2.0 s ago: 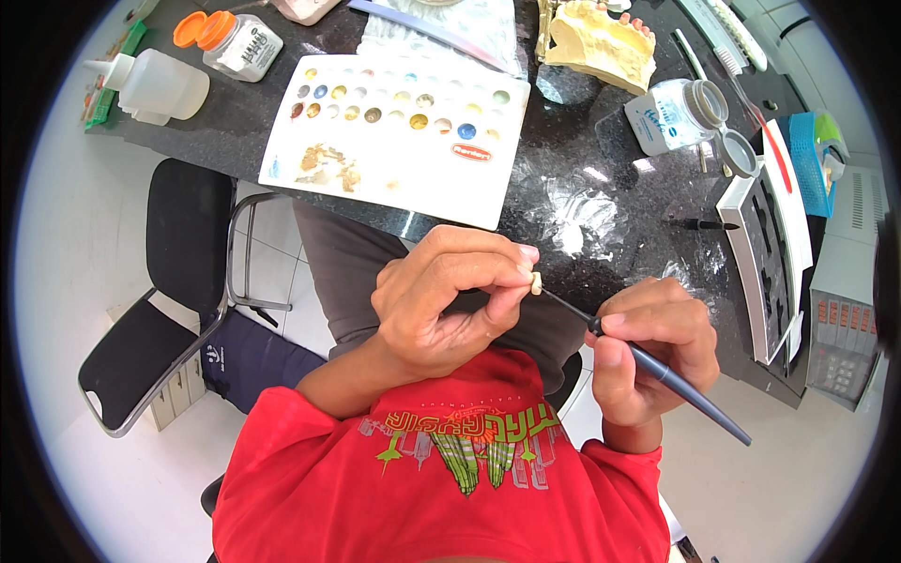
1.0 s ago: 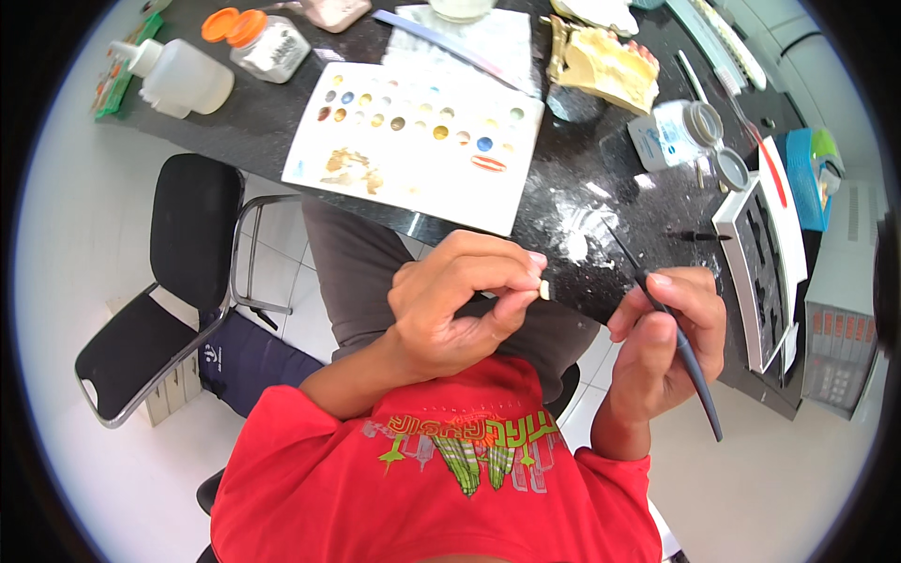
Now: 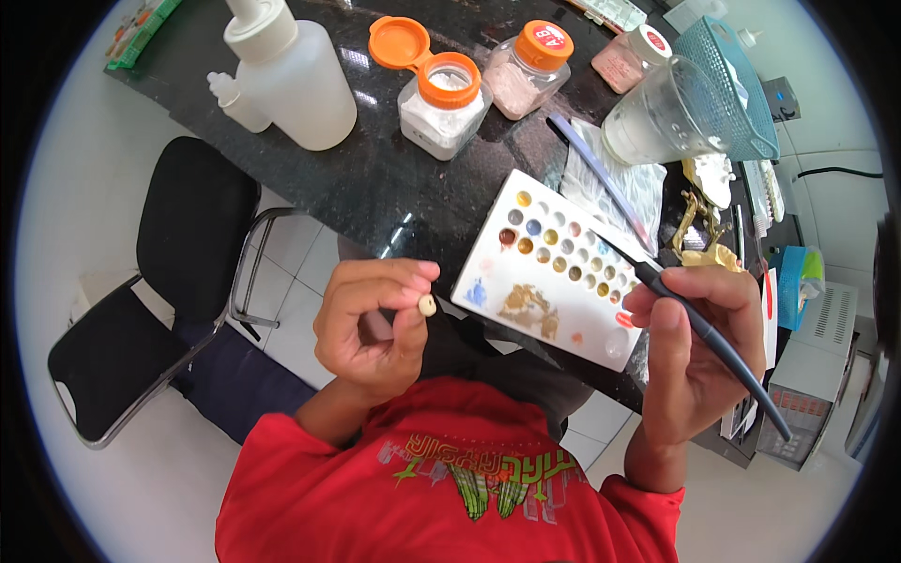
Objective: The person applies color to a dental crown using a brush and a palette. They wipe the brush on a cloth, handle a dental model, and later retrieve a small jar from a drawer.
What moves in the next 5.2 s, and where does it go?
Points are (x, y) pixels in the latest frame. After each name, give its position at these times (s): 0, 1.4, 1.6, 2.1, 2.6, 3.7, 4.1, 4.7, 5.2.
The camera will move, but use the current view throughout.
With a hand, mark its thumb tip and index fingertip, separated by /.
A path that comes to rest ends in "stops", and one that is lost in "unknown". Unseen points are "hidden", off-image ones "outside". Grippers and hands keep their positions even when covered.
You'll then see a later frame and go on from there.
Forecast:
small ivory dental crown: (427, 304) (459, 364) (526, 381) (523, 368) (519, 359) (520, 359) (519, 360) (515, 359) (498, 413)
dark blue fine brush: (701, 325) (685, 390) (645, 420) (611, 436) (602, 430) (600, 423) (600, 430) (599, 439) (744, 493)
left hand: (419, 295)/(408, 290) (444, 358)/(443, 347) (506, 374)/(507, 370) (514, 360)/(520, 359) (509, 350)/(511, 350) (510, 352)/(513, 348) (510, 353)/(513, 349) (505, 352)/(509, 347) (509, 408)/(492, 390)
right hand: (654, 300)/(673, 272) (667, 423)/(695, 373) (624, 442)/(659, 415) (583, 427)/(612, 422) (563, 424)/(598, 414) (564, 419)/(593, 409) (561, 423)/(590, 414) (560, 435)/(588, 428) (732, 494)/(757, 454)

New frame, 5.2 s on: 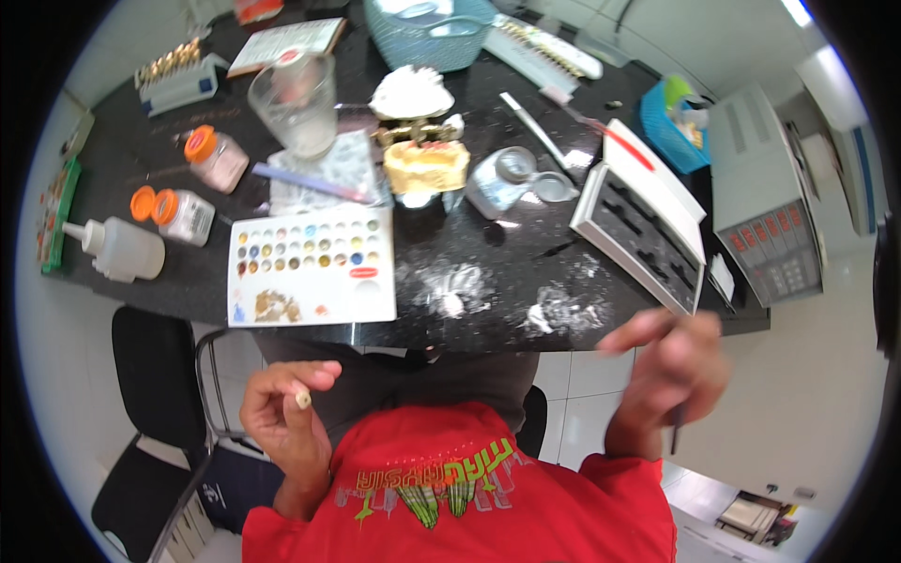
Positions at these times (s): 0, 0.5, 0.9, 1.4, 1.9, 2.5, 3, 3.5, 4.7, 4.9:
small ivory dental crown: (303, 400) (364, 410) (432, 420) (505, 389) (663, 349) (642, 333) (624, 320) (607, 314) hidden hidden
dark blue fine brush: (680, 387) (788, 340) (722, 296) (736, 306) (731, 383) (663, 384) (679, 359) (755, 366) (702, 252) (699, 169)
white tissue: (722, 276) (722, 276) (716, 269) (742, 279) (701, 280) (594, 263) (589, 265) (739, 270) (711, 264) (711, 264)
left hand: (298, 390)/(297, 383) (366, 409)/(356, 399) (437, 418)/(418, 407) (506, 388)/(492, 379) (650, 346)/(650, 337) (619, 321)/(620, 305) (615, 316)/(613, 311) (590, 309)/(591, 303) (526, 329)/(550, 315) (476, 381)/(493, 379)
right hand: (659, 397)/(660, 324) (792, 285)/(782, 278) (721, 274)/(722, 282) (741, 287)/(741, 291) (729, 328)/(727, 311) (627, 337)/(644, 316) (650, 319)/(644, 295) (775, 305)/(775, 290) (650, 206)/(646, 222) (660, 139)/(661, 148)

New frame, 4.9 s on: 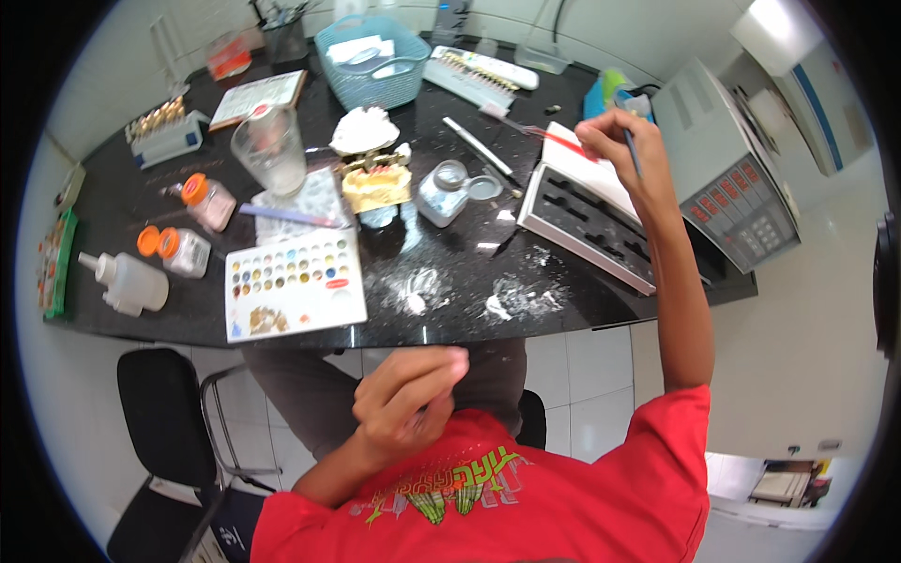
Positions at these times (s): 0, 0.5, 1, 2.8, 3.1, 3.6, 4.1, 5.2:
dark blue fine brush: (631, 145) (665, 114) hidden hidden hidden hidden hidden hidden
left hand: (444, 368)/(456, 362) (388, 395)/(396, 391) (391, 393)/(398, 390) (248, 405)/(226, 420) (238, 440)/(229, 456) (247, 479)/(231, 481) (248, 450)/(236, 459) outside
right hand: (588, 127)/(592, 136) (655, 108)/(650, 108) (651, 128)/(647, 119) (400, 416)/(389, 419) (397, 367)/(380, 345) (353, 321)/(341, 291) (343, 384)/(345, 388) (108, 456)/(121, 459)

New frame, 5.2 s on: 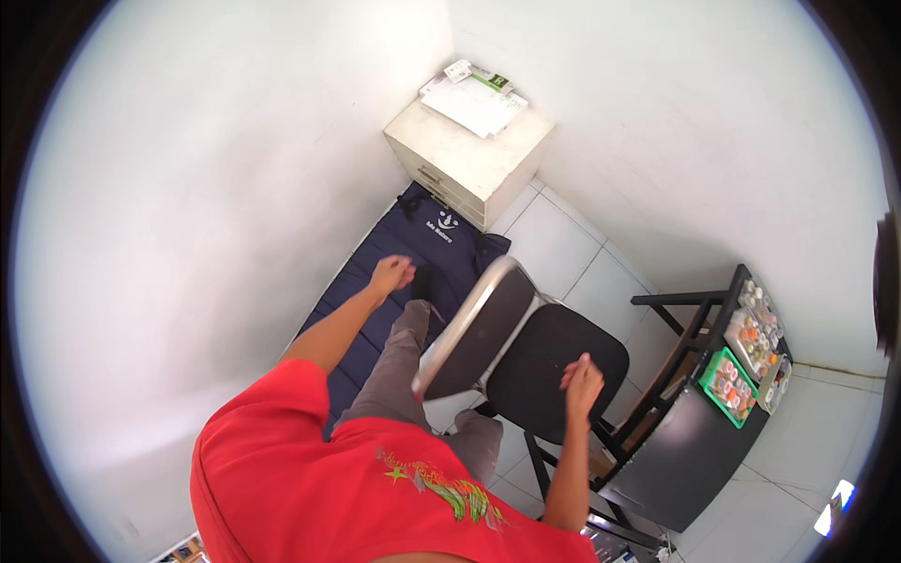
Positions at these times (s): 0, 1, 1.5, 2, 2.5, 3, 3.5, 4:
white paper sheets: (473, 106) (467, 103) (468, 102) (473, 97) (464, 76) (499, 78) (495, 81) (477, 63)
left hand: (404, 263)/(408, 267) (456, 110)/(456, 119) (464, 112)/(458, 120) (467, 97)/(467, 108) (457, 65)/(458, 80) (431, 54)/(439, 69) (423, 71)/(433, 67) (423, 76)/(431, 64)
right hand: (579, 356)/(565, 370) (498, 141)/(499, 143) (506, 138)/(502, 142) (497, 149)/(499, 154) (492, 142)/(501, 146) (403, 107)/(397, 97) (449, 108)/(458, 98) (505, 100)/(521, 79)

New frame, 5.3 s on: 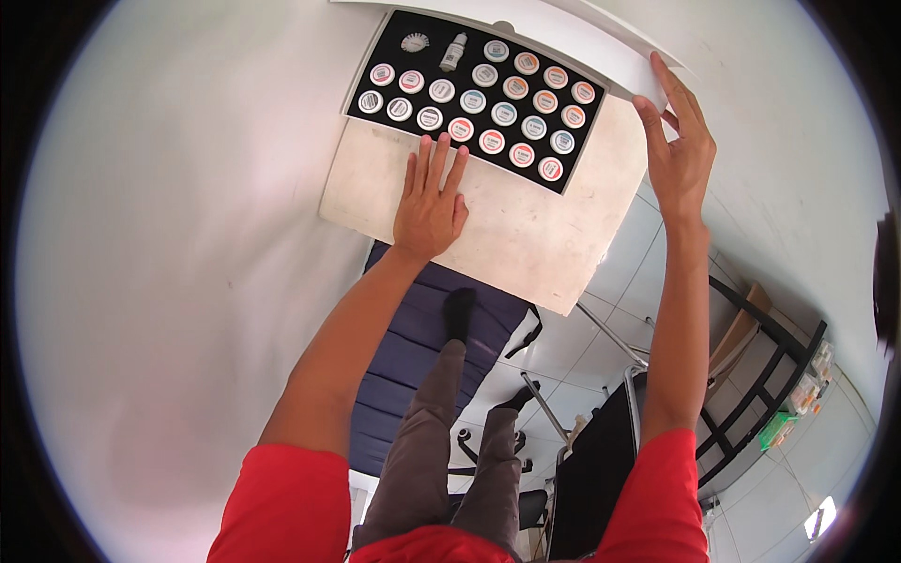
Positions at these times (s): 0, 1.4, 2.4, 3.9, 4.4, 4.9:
white and green paste kit box lid: (528, 25) (509, 27) (504, 44) hidden hidden hidden
white paper sheets: (605, 25) (536, 21) (531, 40) hidden hidden hidden
left hand: (458, 196)/(464, 147) (458, 204)/(461, 154) (462, 205)/(466, 154) outside outside outside
right hand: (637, 95)/(655, 57) (629, 105)/(630, 137) (557, 109)/(569, 95) outside outside outside

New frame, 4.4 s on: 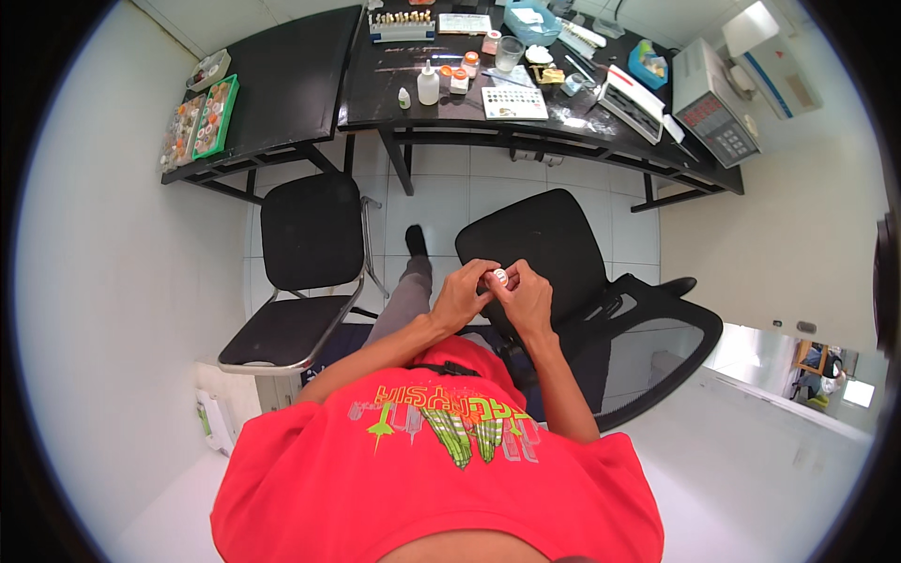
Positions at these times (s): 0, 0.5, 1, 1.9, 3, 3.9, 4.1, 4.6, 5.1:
small white paste jar: (496, 280) (470, 190) (479, 145) (525, 123) (549, 123) (467, 111) (468, 109) (470, 111) (474, 113)
small jar lid with orange label: (501, 277) (476, 187) (484, 142) (531, 121) (577, 111) hidden hidden hidden hidden
lavender spatula: hidden (505, 79) (505, 79) (505, 79) (505, 79) (497, 71) (533, 65) (518, 85) (510, 95)
left hand: (494, 292)/(496, 265) (472, 206)/(482, 169) (480, 159)/(486, 126) (523, 141)/(525, 106) (546, 135)/(544, 109) (468, 121)/(462, 100) (471, 118)/(461, 101) (469, 121)/(466, 104) (473, 127)/(478, 112)
right hand: (491, 275)/(510, 279) (475, 194)/(477, 177) (478, 142)/(489, 136) (533, 127)/(532, 115) (581, 115)/(580, 109) (522, 76)/(517, 71) (531, 76)/(529, 70) (511, 90)/(508, 84) (502, 102)/(499, 95)

